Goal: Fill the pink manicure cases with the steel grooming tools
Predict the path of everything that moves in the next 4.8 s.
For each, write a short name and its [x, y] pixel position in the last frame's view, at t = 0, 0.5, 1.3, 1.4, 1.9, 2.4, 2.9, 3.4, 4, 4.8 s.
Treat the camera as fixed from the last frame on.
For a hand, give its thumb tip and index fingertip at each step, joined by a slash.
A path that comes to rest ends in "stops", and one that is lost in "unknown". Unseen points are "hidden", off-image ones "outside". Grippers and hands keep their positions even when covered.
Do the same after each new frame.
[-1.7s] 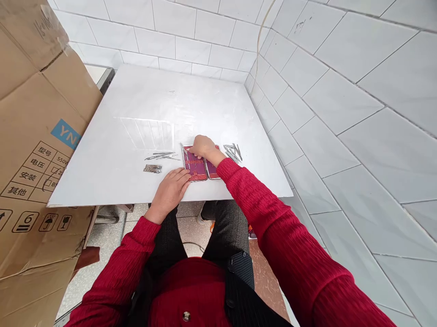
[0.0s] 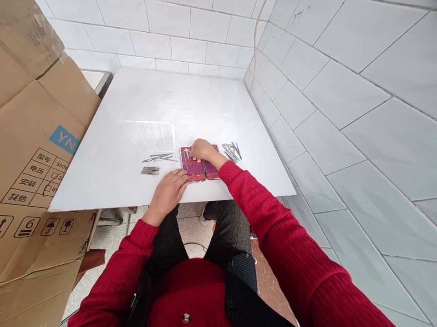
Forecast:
right hand: [192, 156]/[192, 161] [190, 149]/[188, 152] [187, 152]/[186, 148] [186, 152]/[185, 150] [190, 157]/[187, 155] [193, 158]/[192, 159] [195, 172]/[192, 164] [197, 169]/[193, 165] [172, 159]/[172, 164] [167, 157]/[167, 162]

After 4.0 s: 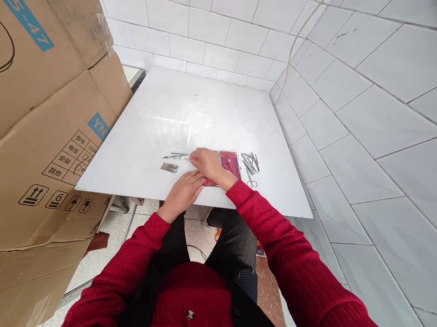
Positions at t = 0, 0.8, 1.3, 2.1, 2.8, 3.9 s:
right hand: [192, 158]/[191, 162] [187, 155]/[186, 160] [203, 155]/[201, 143] [208, 152]/[202, 146] [210, 154]/[201, 153] [188, 159]/[185, 160]

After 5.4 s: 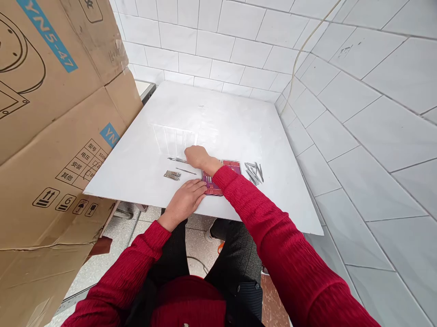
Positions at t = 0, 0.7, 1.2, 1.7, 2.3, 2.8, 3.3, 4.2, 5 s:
flat steel nail file: [177, 160] [177, 160] [186, 159] [197, 157] [219, 162] [217, 163] [217, 164] [216, 166] [213, 170]
right hand: [191, 159]/[188, 159] [193, 159]/[195, 161] [189, 163]/[188, 159] [199, 160]/[198, 162] [220, 163]/[217, 151] [217, 161]/[215, 152] [217, 161]/[214, 153] [220, 158]/[213, 156] [222, 163]/[213, 162]

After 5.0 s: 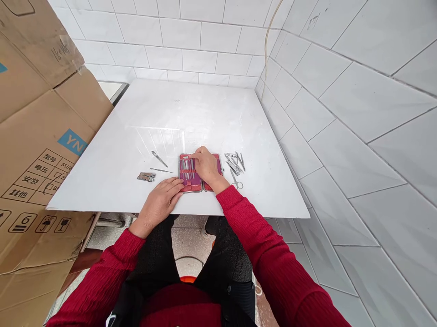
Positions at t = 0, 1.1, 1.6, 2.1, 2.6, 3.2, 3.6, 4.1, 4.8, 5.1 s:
thin steel pick: [161, 170] [159, 175] [163, 162] [186, 154] [180, 179] [178, 181] [177, 181] [175, 185] [199, 155] [197, 157]
left hand: [182, 194]/[186, 186] [180, 196]/[188, 189] [180, 195]/[186, 188] [180, 195]/[186, 189] [180, 191]/[180, 178] [177, 189]/[179, 193] [173, 187]/[178, 189] [173, 187]/[175, 188] [180, 193]/[184, 189] [182, 194]/[184, 189]
right hand: [199, 159]/[189, 158] [168, 172]/[165, 175] [173, 167]/[170, 169] [189, 163]/[190, 158] [188, 172]/[183, 172] [176, 177]/[179, 176] [179, 177]/[183, 176] [177, 186]/[176, 189] [195, 159]/[197, 149] [194, 156]/[194, 145]

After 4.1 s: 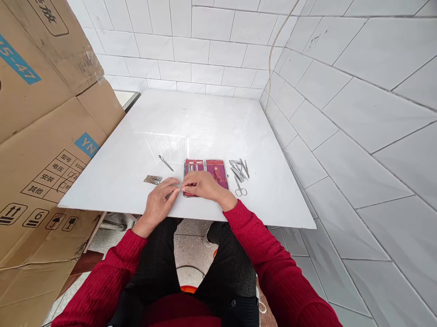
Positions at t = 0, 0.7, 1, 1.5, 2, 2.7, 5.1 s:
thin steel pick: [181, 188] [205, 160] [202, 162] [200, 164] [199, 167] [200, 171] hidden
left hand: [179, 190]/[181, 191] [186, 196]/[189, 192] [187, 197]/[190, 192] [187, 197]/[190, 192] [187, 197]/[190, 192] [187, 197]/[189, 191] [184, 199]/[189, 196]
right hand: [182, 189]/[182, 192] [201, 164]/[203, 154] [200, 161]/[200, 150] [201, 161]/[198, 155] [206, 159]/[197, 156] [207, 165]/[198, 165] [165, 171]/[164, 166]

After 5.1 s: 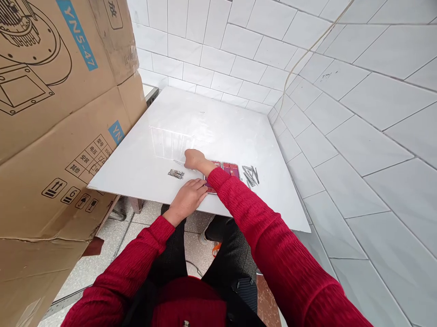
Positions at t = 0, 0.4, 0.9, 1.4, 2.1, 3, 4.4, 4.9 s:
pointed steel cuticle knife: [182, 164] [186, 166] [224, 162] [222, 163] [221, 162] [221, 163] [222, 171] [221, 172]
right hand: [186, 167]/[184, 161] [189, 167]/[188, 168] [222, 164]/[224, 154] [221, 164]/[220, 151] [222, 163]/[219, 149] [222, 161]/[220, 152] [227, 163]/[219, 161] [227, 192]/[220, 190]

